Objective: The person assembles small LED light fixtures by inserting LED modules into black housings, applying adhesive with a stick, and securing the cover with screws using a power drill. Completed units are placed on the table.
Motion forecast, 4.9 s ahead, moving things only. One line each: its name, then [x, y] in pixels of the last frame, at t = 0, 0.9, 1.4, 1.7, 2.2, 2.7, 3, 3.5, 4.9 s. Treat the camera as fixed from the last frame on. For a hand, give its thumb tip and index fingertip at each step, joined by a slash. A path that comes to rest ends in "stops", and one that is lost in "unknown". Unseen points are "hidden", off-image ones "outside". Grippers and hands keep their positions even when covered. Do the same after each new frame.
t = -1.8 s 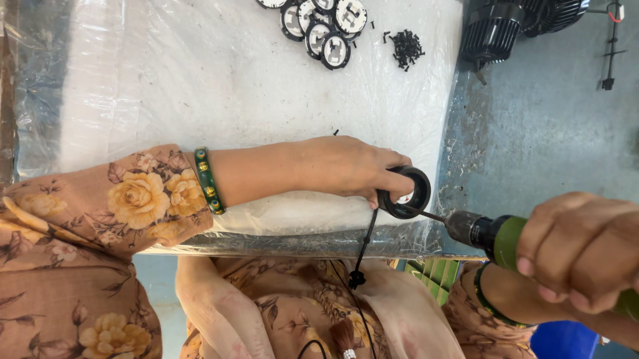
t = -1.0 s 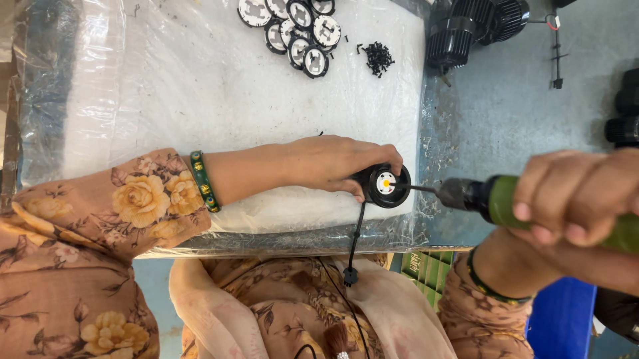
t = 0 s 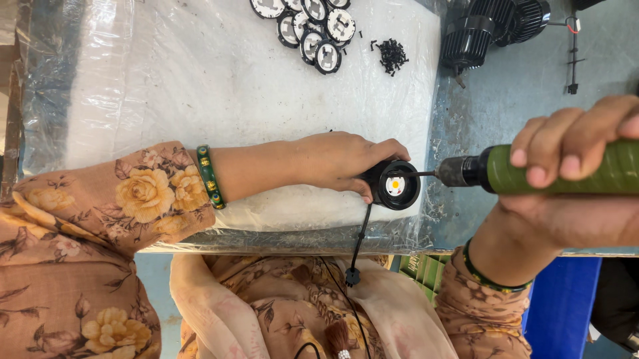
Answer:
green power drill: [539, 169] [594, 150] outside outside outside [624, 176] [622, 171] [605, 170] [588, 189]
black light housing with cable: [393, 184] [406, 177] [398, 161] [392, 156] [392, 159] [393, 163] [394, 162] [396, 172] [395, 174]
left hand: [370, 204]/[404, 156] [396, 207]/[415, 153] [380, 196]/[407, 132] [376, 193]/[400, 132] [376, 197]/[400, 133] [377, 200]/[400, 137] [377, 198]/[402, 140] [378, 208]/[408, 149] [377, 208]/[407, 149]
right hand: outside/[609, 146] [623, 175]/outside outside outside outside outside outside outside outside

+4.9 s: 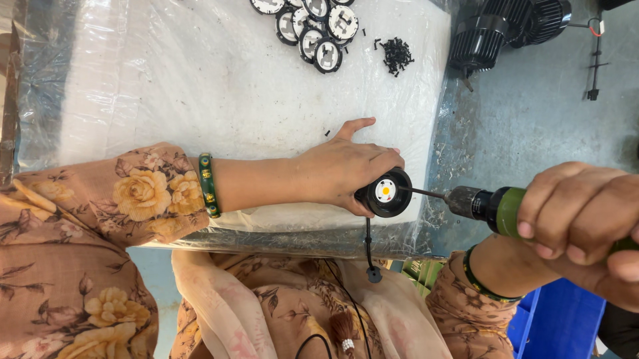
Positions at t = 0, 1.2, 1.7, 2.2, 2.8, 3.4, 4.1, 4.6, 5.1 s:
green power drill: [539, 219] [522, 233] [534, 266] [532, 260] [508, 266] [571, 176] hidden hidden hidden
black light housing with cable: [385, 191] [385, 192] [385, 190] [387, 190] [388, 198] [384, 179] [391, 172] [543, 118] hidden
left hand: [368, 220]/[397, 170] [371, 222]/[397, 172] [372, 220]/[398, 170] [374, 220]/[399, 169] [368, 230]/[398, 173] [369, 206]/[396, 155] [389, 202]/[395, 147] [517, 141]/[542, 95] [486, 151]/[506, 120]
right hand: [638, 281]/[604, 265] [584, 248]/[580, 235] outside/[607, 308] [636, 313]/[594, 298] [544, 299]/[565, 312] outside [588, 152]/[607, 125] [495, 248]/[498, 244] [348, 201]/[349, 197]

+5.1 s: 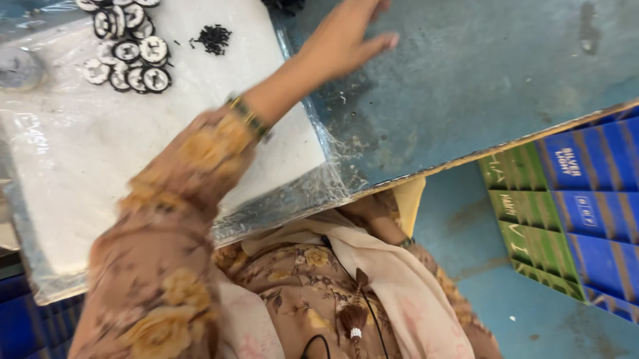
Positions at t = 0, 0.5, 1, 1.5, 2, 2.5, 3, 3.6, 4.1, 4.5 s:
black light housing with cable: outside outside outside outside outside outside [251, 124] [245, 133] [246, 145] [229, 150]
left hand: [385, 56]/[382, 13] [204, 148]/[198, 135] [225, 141]/[219, 131] [285, 35]/outside outside outside [273, 143]/[264, 95] [278, 162]/[261, 111] [271, 173]/[255, 119] [254, 172]/[242, 126]
right hand: [339, 178]/[340, 175] [345, 174]/[345, 170] [347, 167]/[348, 162] [348, 173]/[348, 167] [341, 179]/[339, 173] [345, 184]/[343, 176] [340, 201]/[337, 194] [305, 168]/[308, 161] [282, 173]/[291, 175] [273, 188]/[271, 181]

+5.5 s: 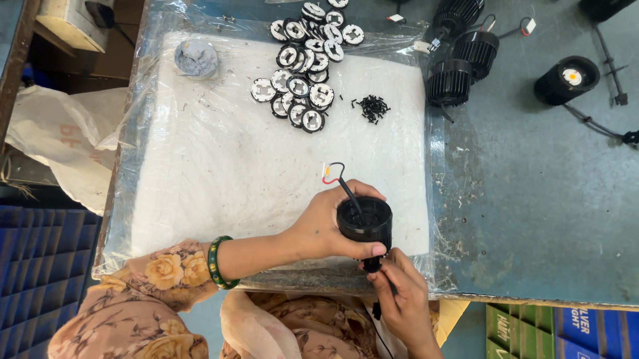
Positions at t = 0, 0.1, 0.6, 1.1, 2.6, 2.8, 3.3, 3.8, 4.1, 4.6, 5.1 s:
left hand: [379, 252]/[380, 206] [380, 253]/[381, 206] [383, 260]/[379, 211] [383, 255]/[384, 203] [381, 261]/[370, 219] [382, 247]/[369, 226] [373, 234]/[368, 230] [369, 240]/[365, 234] [368, 238]/[364, 233] [360, 245]/[353, 236] [319, 125]/[312, 99]
right hand: [372, 269]/[366, 263] [373, 272]/[366, 266] [382, 292]/[375, 288] [387, 309]/[380, 304] [384, 233]/[393, 225] [388, 231]/[394, 224] [392, 231]/[399, 222] [391, 235]/[404, 224] [389, 237]/[397, 222] [383, 231]/[386, 225] [384, 233]/[388, 225]

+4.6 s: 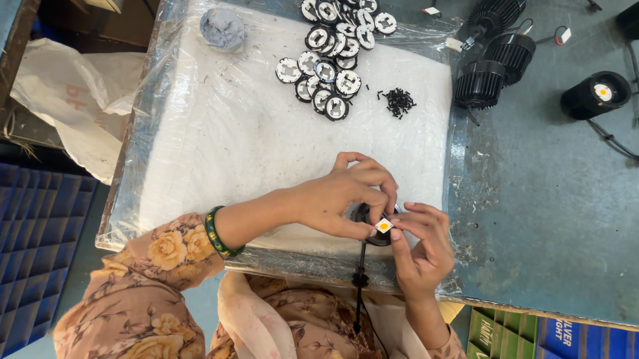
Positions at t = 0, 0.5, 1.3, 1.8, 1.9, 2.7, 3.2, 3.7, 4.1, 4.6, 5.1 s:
left hand: [370, 239]/[364, 229] [338, 113]/[334, 85] [375, 238]/[373, 220] [376, 234]/[375, 211] [379, 235]/[379, 213] [375, 237]/[384, 220] [376, 234]/[385, 221] [370, 249]/[388, 218] [369, 244]/[379, 218] [367, 233]/[377, 218] [369, 234]/[378, 206]
right hand: [393, 227]/[397, 222] [394, 229]/[398, 222] [391, 233]/[394, 223] [394, 231]/[392, 226] [395, 235]/[393, 227] [392, 235]/[395, 223] [393, 236]/[393, 228] [397, 230]/[393, 223] [393, 228]/[388, 226] [389, 232]/[395, 223] [391, 235]/[416, 222]

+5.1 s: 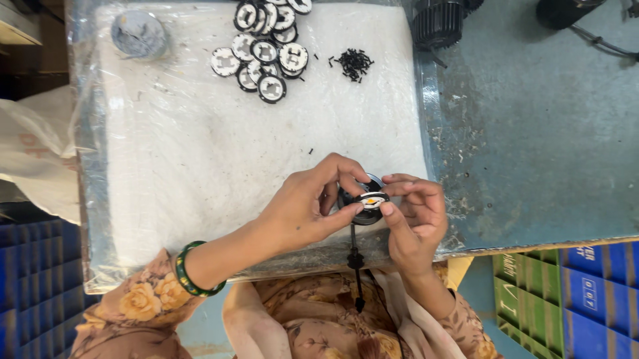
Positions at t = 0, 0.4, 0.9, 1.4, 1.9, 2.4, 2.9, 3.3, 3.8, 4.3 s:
left hand: [359, 211]/[361, 180] [361, 210]/[357, 184] [364, 211]/[362, 185] [366, 210]/[357, 178] [368, 210]/[357, 177] [364, 206]/[362, 174] [365, 208]/[360, 196] [365, 216]/[363, 195] [366, 214]/[361, 196] [367, 203]/[356, 193]
right hand: [384, 204]/[406, 185] [384, 201]/[401, 184] [389, 205]/[395, 191] [390, 205]/[396, 189] [391, 203]/[409, 192] [386, 199]/[389, 184] [384, 201]/[381, 195] [382, 204]/[379, 201] [381, 203]/[378, 199] [376, 199]/[375, 194]

